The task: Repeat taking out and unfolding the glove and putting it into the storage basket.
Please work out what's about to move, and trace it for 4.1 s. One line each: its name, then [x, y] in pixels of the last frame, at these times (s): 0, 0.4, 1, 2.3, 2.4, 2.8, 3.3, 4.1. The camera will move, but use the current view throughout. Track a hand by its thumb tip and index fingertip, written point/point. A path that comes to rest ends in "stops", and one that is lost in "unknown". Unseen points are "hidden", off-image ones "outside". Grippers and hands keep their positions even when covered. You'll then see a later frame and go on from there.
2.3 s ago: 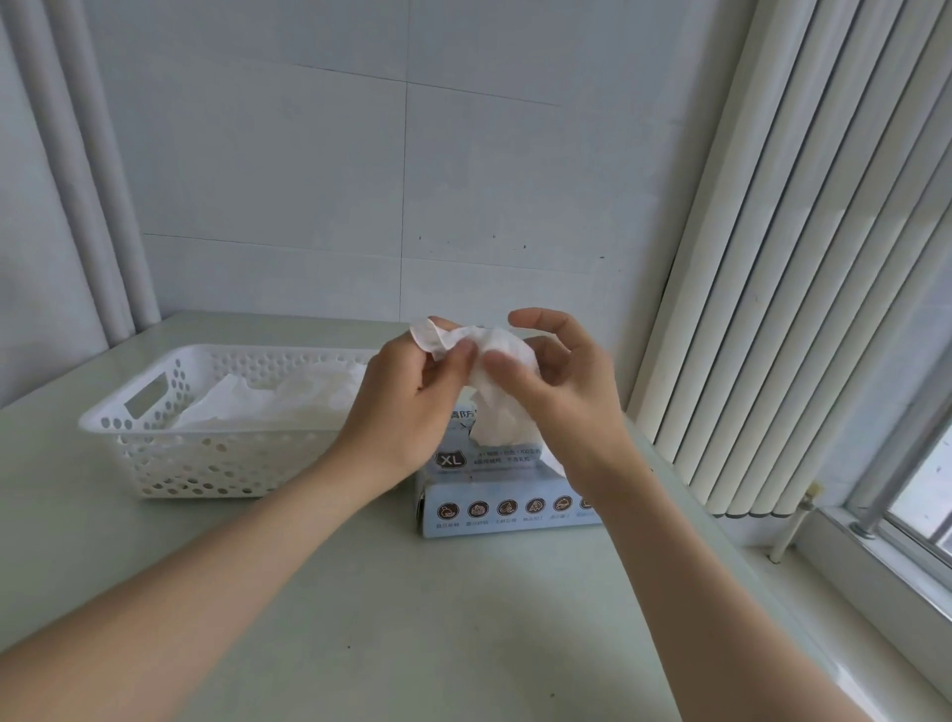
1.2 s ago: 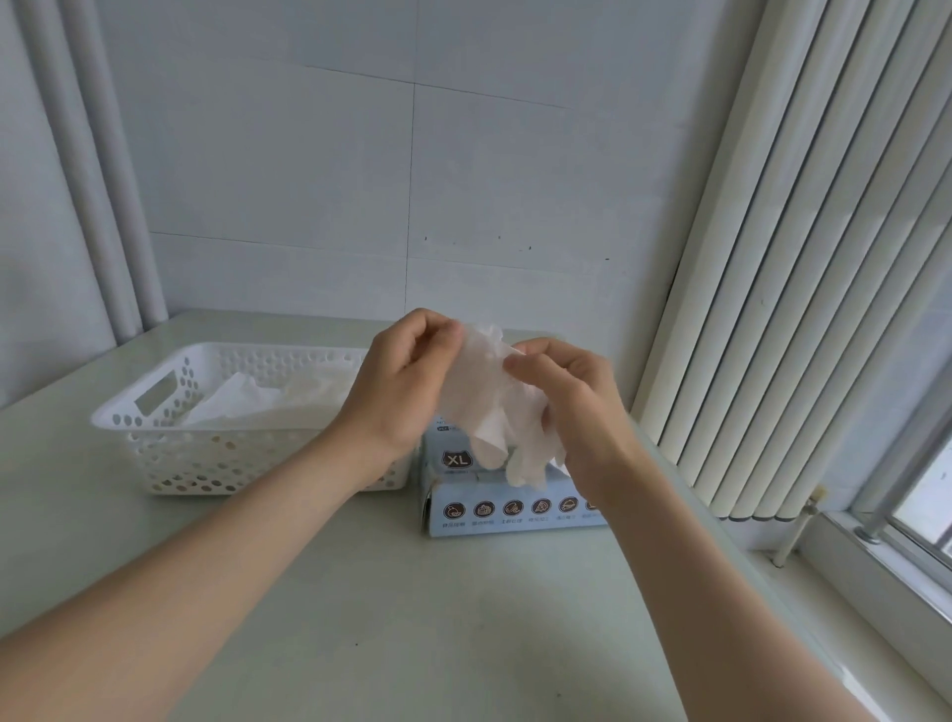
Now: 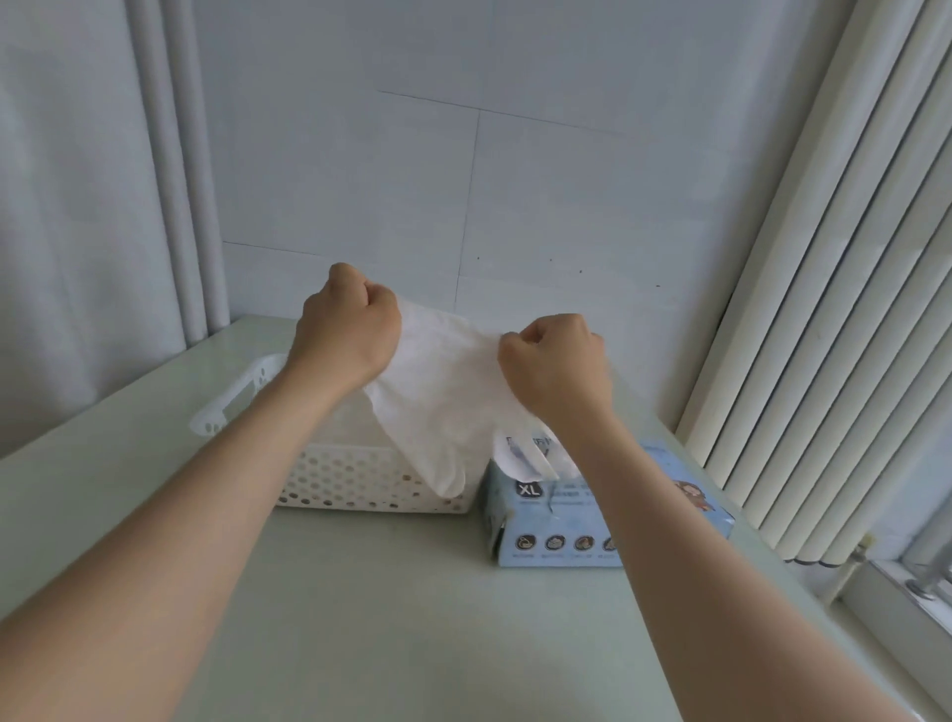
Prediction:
white disposable glove: [443, 390] [362, 399] [386, 411] [407, 428] stops
white disposable glove: hidden [633, 466] [633, 466] [571, 442] [576, 438] [587, 419] [568, 430] [551, 401]
blue glove box: [588, 509] [588, 509] [588, 509] [606, 513] [604, 508] [608, 505] stops
left hand: [365, 289]/[363, 308] [293, 342]/[283, 356] [399, 429]/[406, 388] [591, 526]/[539, 464] [584, 518]/[543, 461] [570, 435]/[547, 440] [560, 412]/[568, 394] [505, 345]/[506, 354]
right hand: [525, 357]/[538, 365] [445, 359]/[429, 369] [430, 412]/[432, 399] [585, 430]/[589, 450] [595, 412]/[605, 444] [611, 373]/[594, 383] [566, 393]/[572, 378] [556, 431]/[558, 419]

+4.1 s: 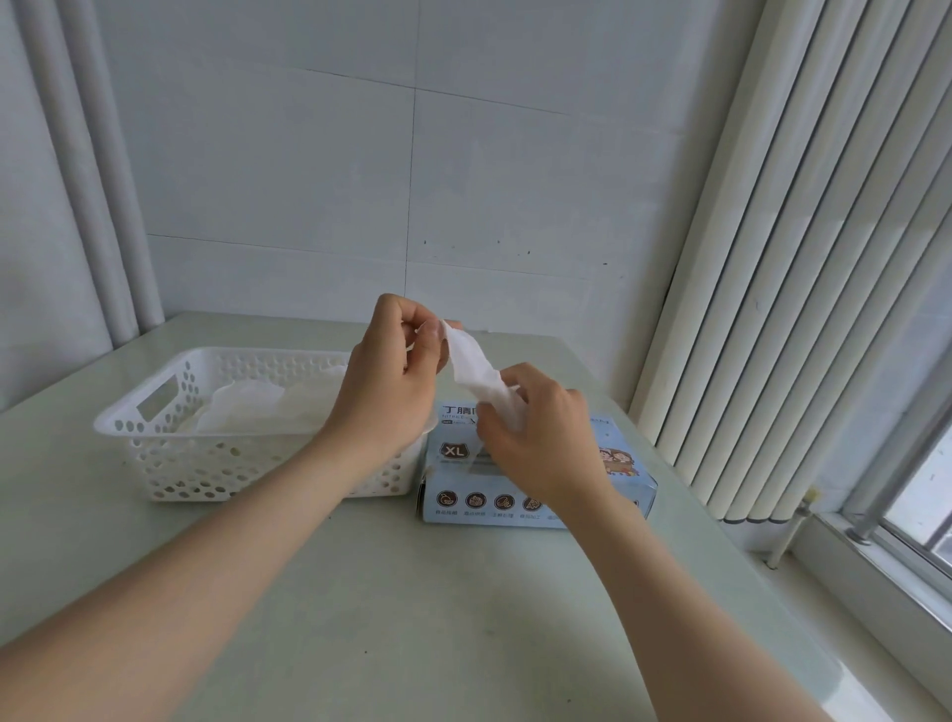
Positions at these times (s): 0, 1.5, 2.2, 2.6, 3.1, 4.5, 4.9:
white disposable glove: [482, 377] [479, 430] [487, 410] [459, 441] [447, 440] [308, 401] [329, 412]
left hand: [430, 322]/[432, 331] [482, 359]/[476, 354] [466, 335]/[456, 357] [455, 325]/[432, 358] [439, 314]/[384, 356] [262, 350]/[255, 327] [352, 432]/[344, 395]
right hand: [491, 406]/[494, 394] [501, 364]/[504, 339] [510, 386]/[492, 404] [486, 389]/[473, 383] [467, 391]/[477, 402] [349, 357]/[337, 339] [357, 431]/[342, 409]

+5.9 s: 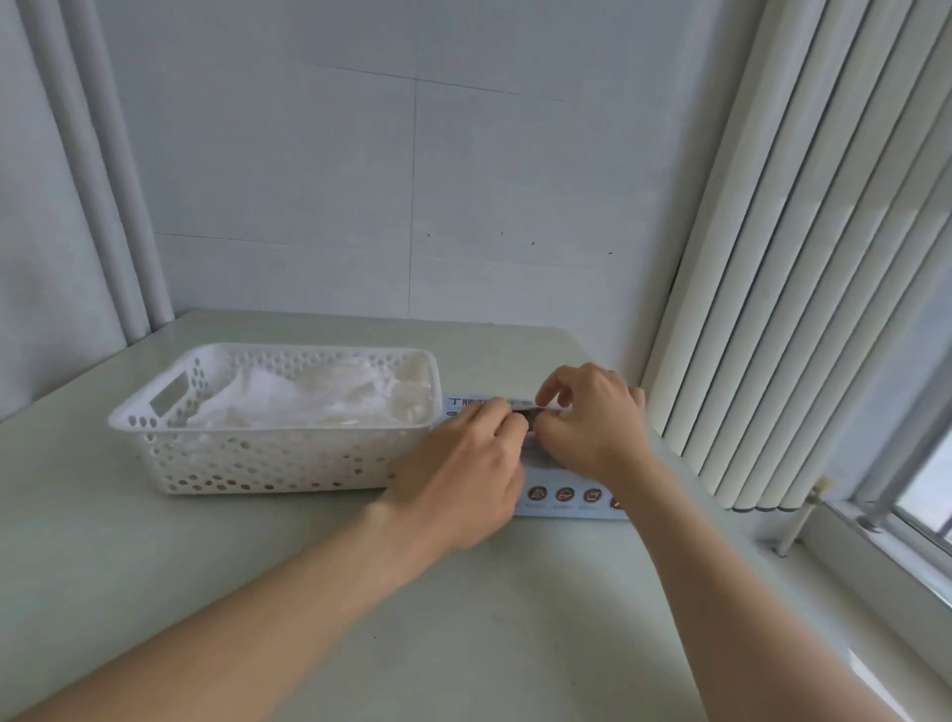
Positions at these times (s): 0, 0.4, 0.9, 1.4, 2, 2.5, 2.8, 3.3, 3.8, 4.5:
white disposable glove: [570, 416] [575, 413] [576, 385] [539, 372] [504, 403] [497, 405] [495, 398] [559, 403] [516, 439] [491, 498]
blue glove box: [543, 464] [539, 464] [540, 463] [535, 460] [547, 490] [538, 478] [538, 478] [544, 479] stops
left hand: [507, 454]/[507, 450] [508, 451]/[510, 440] [512, 459]/[526, 432] [520, 446]/[507, 404] [485, 420]/[488, 439] [442, 377]/[442, 385] [458, 379]/[449, 371] [501, 429]/[503, 372] [483, 368]/[479, 385] [492, 354]/[494, 379]
right hand: [548, 417]/[539, 404] [547, 408]/[536, 410] [549, 355]/[533, 352] [542, 341]/[530, 337] [505, 378]/[494, 351] [508, 414]/[535, 374] [525, 387]/[523, 381] [585, 333]/[581, 331] [480, 380]/[499, 333] [478, 369]/[482, 363]

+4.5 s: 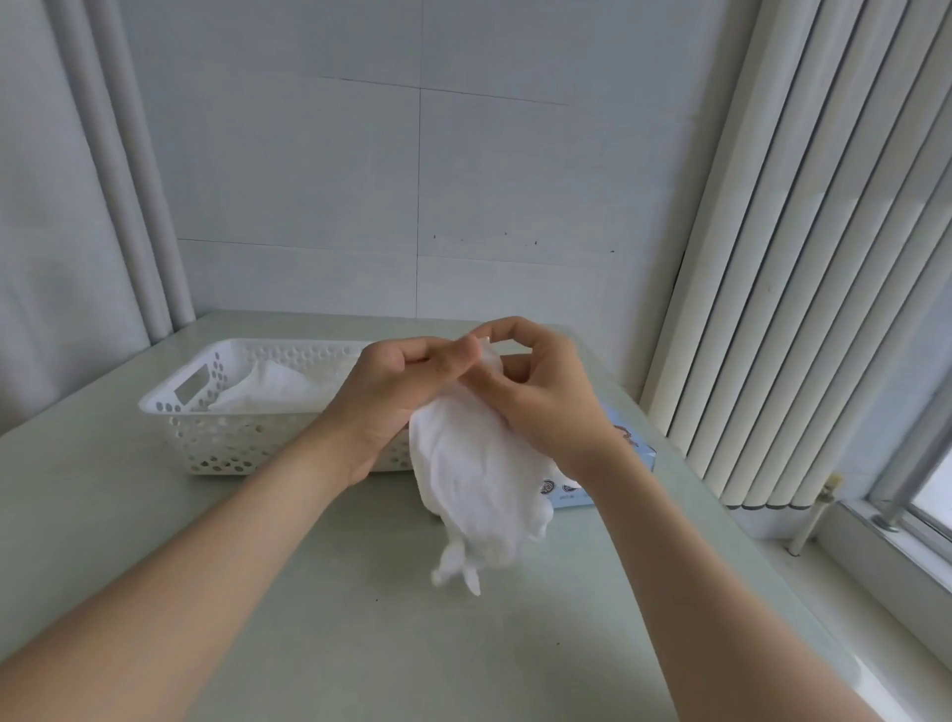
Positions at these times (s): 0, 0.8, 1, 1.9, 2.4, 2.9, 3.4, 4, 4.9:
white disposable glove: [476, 469] [428, 410] [397, 377] [314, 378] [339, 388] [304, 385] stops
white disposable glove: hidden hidden [587, 413] [587, 413] [587, 413] [587, 413] [545, 408] [550, 387] [501, 424]
blue glove box: [553, 462] [553, 462] [553, 462] [553, 462] [553, 462] [553, 462] [535, 454] stops
left hand: [478, 341]/[484, 366] [370, 300]/[369, 321] [336, 283]/[338, 306] [234, 324]/[215, 333] [308, 369]/[304, 405] [443, 403]/[421, 395] [494, 466]/[455, 427] [492, 465]/[501, 415] [496, 432]/[471, 398]
right hand: [469, 356]/[474, 352] [454, 375]/[466, 381] [450, 344]/[460, 348] [372, 333]/[359, 320] [363, 405]/[351, 380] [487, 373]/[451, 375] [521, 402]/[516, 410] [544, 372]/[532, 367] [473, 372]/[474, 369]

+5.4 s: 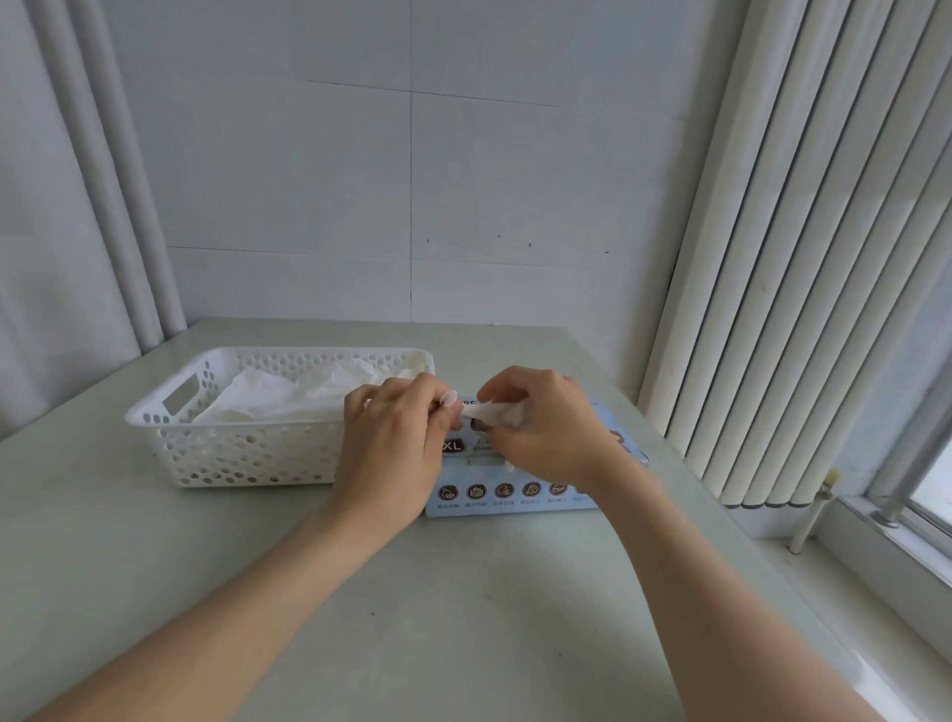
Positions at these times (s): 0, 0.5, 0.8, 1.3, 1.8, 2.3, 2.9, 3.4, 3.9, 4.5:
white disposable glove: [491, 414] [487, 405] [470, 407] [497, 389] [460, 407] [435, 391] [464, 400] [413, 418] [366, 384] [316, 381]
left hand: [449, 400]/[446, 414] [405, 368]/[397, 382] [466, 411]/[456, 395] [496, 432]/[460, 380] [424, 368]/[448, 378] [371, 367]/[383, 329] [440, 373]/[454, 385] [372, 311]/[376, 340] [290, 282]/[296, 313] [239, 315]/[224, 325]
right hand: [498, 428]/[482, 400] [558, 413]/[524, 382] [509, 408]/[496, 405] [536, 334]/[512, 320] [484, 391]/[472, 321] [452, 380]/[467, 365] [479, 357]/[478, 370] [448, 394]/[451, 393] [433, 348]/[434, 357] [377, 358]/[373, 312]

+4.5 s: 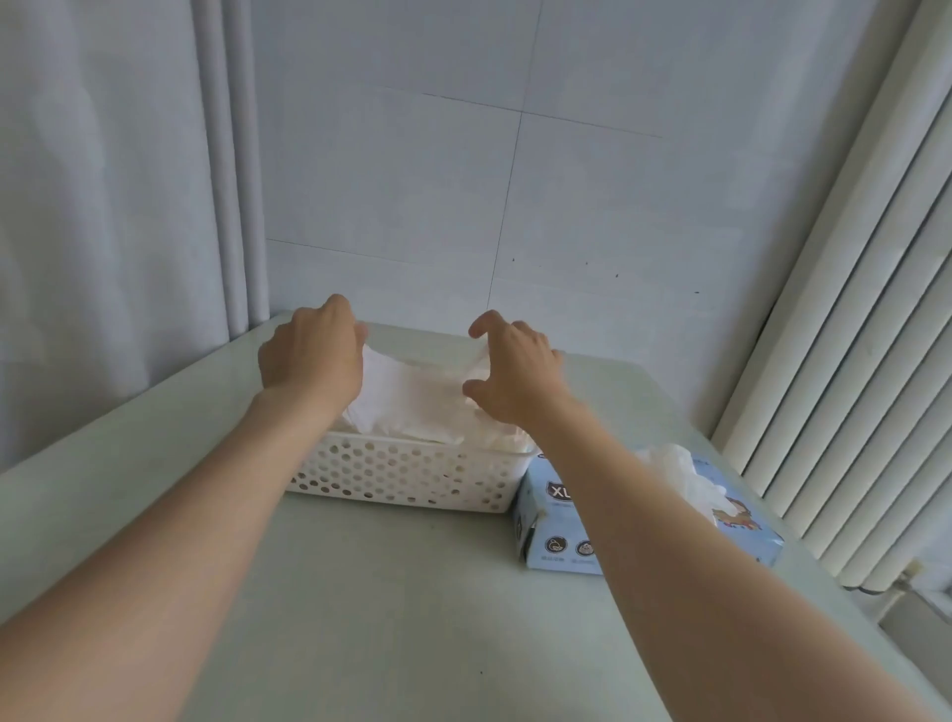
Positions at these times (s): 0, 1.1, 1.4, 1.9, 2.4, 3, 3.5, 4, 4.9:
white disposable glove: [421, 399] [529, 446] stops
white disposable glove: [684, 476] [684, 476] [684, 476] [689, 479] [733, 491] [703, 479] [707, 495] [675, 471] [725, 458]
blue glove box: [640, 515] [640, 515] [640, 515] [655, 523] [661, 530] [665, 533] [670, 535] [649, 531] [663, 533]
left hand: [351, 321]/[334, 329] [465, 399]/[441, 424] [569, 404]/[586, 408] [615, 491]/[595, 501] [615, 497]/[599, 475] [616, 469]/[620, 437] [613, 452]/[614, 464] [558, 404]/[560, 421] [550, 396]/[572, 403]
right hand: [476, 381]/[477, 333] [628, 424]/[584, 400] [662, 452]/[638, 421] [645, 433]/[620, 429] [666, 384]/[655, 413] [623, 439]/[626, 445] [634, 452]/[630, 422] [673, 479]/[647, 445] [681, 396]/[694, 446]

